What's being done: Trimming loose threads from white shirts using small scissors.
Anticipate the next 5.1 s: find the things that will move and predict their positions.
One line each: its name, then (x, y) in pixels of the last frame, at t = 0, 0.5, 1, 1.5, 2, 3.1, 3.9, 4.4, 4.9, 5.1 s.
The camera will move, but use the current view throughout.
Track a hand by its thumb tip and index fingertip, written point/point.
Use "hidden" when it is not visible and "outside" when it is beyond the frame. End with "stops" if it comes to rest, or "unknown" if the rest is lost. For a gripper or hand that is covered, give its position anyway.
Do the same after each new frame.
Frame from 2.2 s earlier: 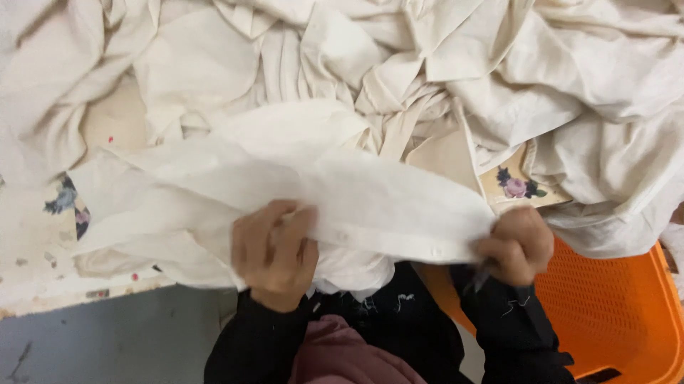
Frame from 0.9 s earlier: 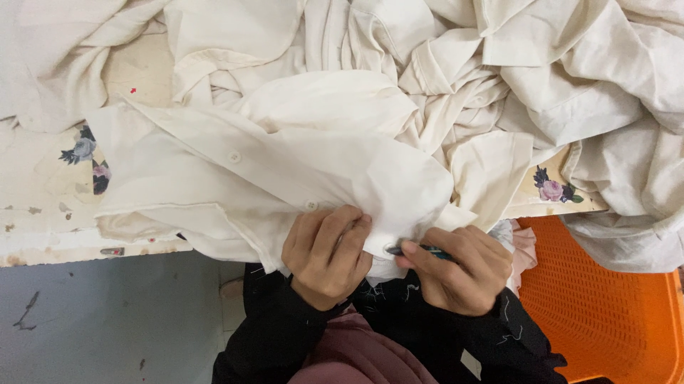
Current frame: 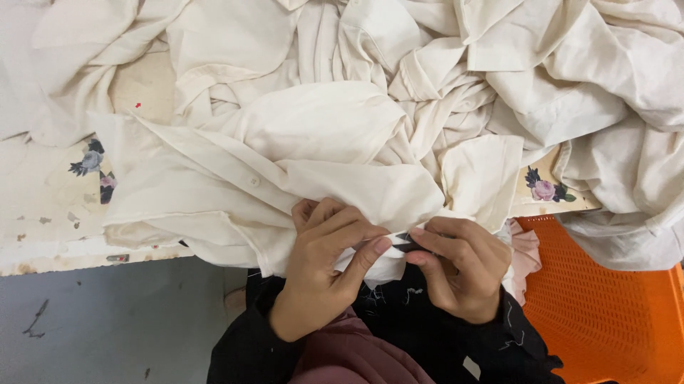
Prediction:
white button-up shirt: (305, 187) (309, 188) (306, 185) (307, 182) (312, 190) (314, 187) (319, 181) (316, 187) (317, 189) (307, 202)
small dark thread scissors: (411, 242) (471, 224) (434, 245) (470, 254) (397, 254) (467, 217) (417, 234) (482, 208) (482, 208) (467, 244)
left hand: (389, 239)/(387, 246) (389, 242)/(389, 249) (380, 238)/(377, 234) (316, 241)/(333, 265) (333, 241)/(342, 266) (349, 249)/(341, 215) (376, 238)/(380, 241) (305, 235)/(303, 247) (315, 233)/(313, 250) (293, 265)/(313, 289)
right hand: (408, 253)/(419, 234) (451, 207)/(446, 208) (398, 244)/(404, 220) (440, 278)/(474, 226) (374, 263)/(379, 243) (438, 212)/(430, 222) (403, 240)/(412, 228) (444, 193)/(449, 193) (448, 192)/(454, 184) (446, 265)/(470, 207)

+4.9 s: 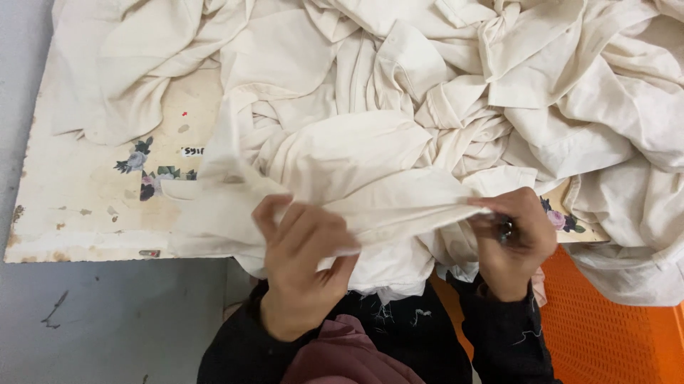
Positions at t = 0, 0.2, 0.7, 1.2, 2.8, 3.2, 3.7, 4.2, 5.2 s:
white button-up shirt: (353, 197) (349, 206) (350, 205) (329, 210) (358, 116) (308, 164) (312, 167) (324, 188) (298, 161)
small dark thread scissors: (502, 226) (490, 256) (437, 280) (460, 248) hidden (469, 254) (440, 238) (414, 239) (347, 242)
left hand: (351, 236)/(351, 250) (334, 261)/(348, 285) (342, 249)/(354, 273) (261, 266)/(262, 283) outside (127, 135)/(117, 113) (306, 272)/(300, 248) (212, 293)/(204, 281) (309, 270)/(262, 231)
right hand: (470, 210)/(476, 203) (470, 275)/(493, 222) (438, 241)/(417, 231) (442, 212)/(449, 214) (528, 294)/(557, 267) (454, 261)/(427, 236) (444, 223)/(420, 208) unknown

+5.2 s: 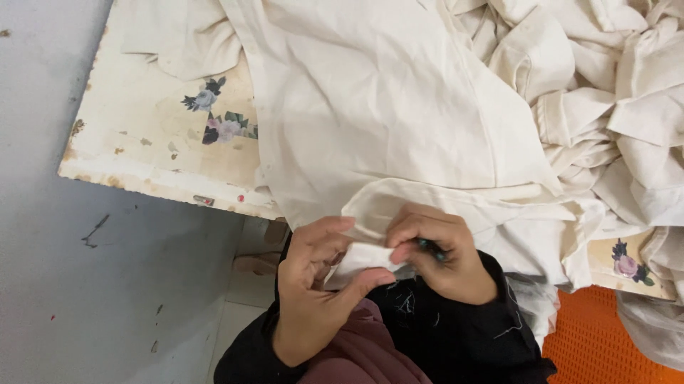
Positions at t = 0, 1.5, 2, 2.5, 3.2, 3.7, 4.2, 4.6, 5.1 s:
white button-up shirt: (401, 149) (410, 153) (412, 152) (413, 151) (424, 149) stops
small dark thread scissors: (430, 250) (425, 258) (424, 253) (446, 279) (459, 261) (463, 285) (517, 309) (447, 265) (509, 277)
left hand: (392, 275)/(350, 221) (370, 268)/(331, 216) (372, 265)/(333, 216) (385, 273)/(389, 245) (400, 279)/(405, 287) (408, 276)/(420, 281) (430, 271)/(429, 268) (429, 276)/(433, 272) (427, 277)/(435, 263)
right hand: (393, 243)/(387, 248) (406, 256)/(421, 251) (406, 250)/(424, 250) (400, 297)/(424, 233) (436, 276)/(460, 241) (449, 291)/(472, 280) (484, 316)/(494, 303) (439, 269)/(451, 253) (483, 294)/(503, 260)

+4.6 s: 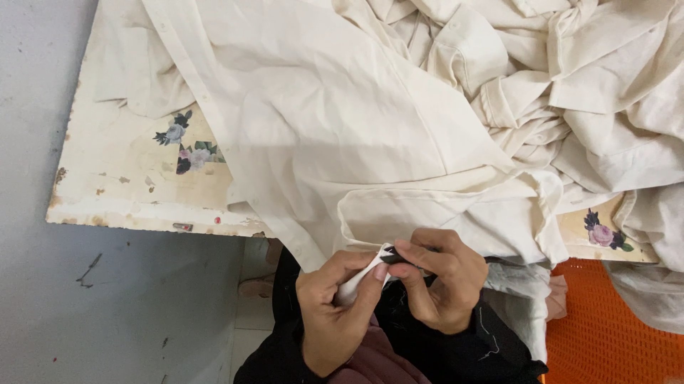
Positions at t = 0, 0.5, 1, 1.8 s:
small dark thread scissors: (401, 255) (452, 258) (437, 259) (419, 256)
left hand: (382, 267)/(387, 263) (384, 269)/(388, 254) (383, 262)/(384, 255) (371, 260)/(374, 251)
right hand: (394, 260)/(404, 243) (430, 276)/(445, 242) (418, 274)/(434, 228) (405, 261)/(420, 247)

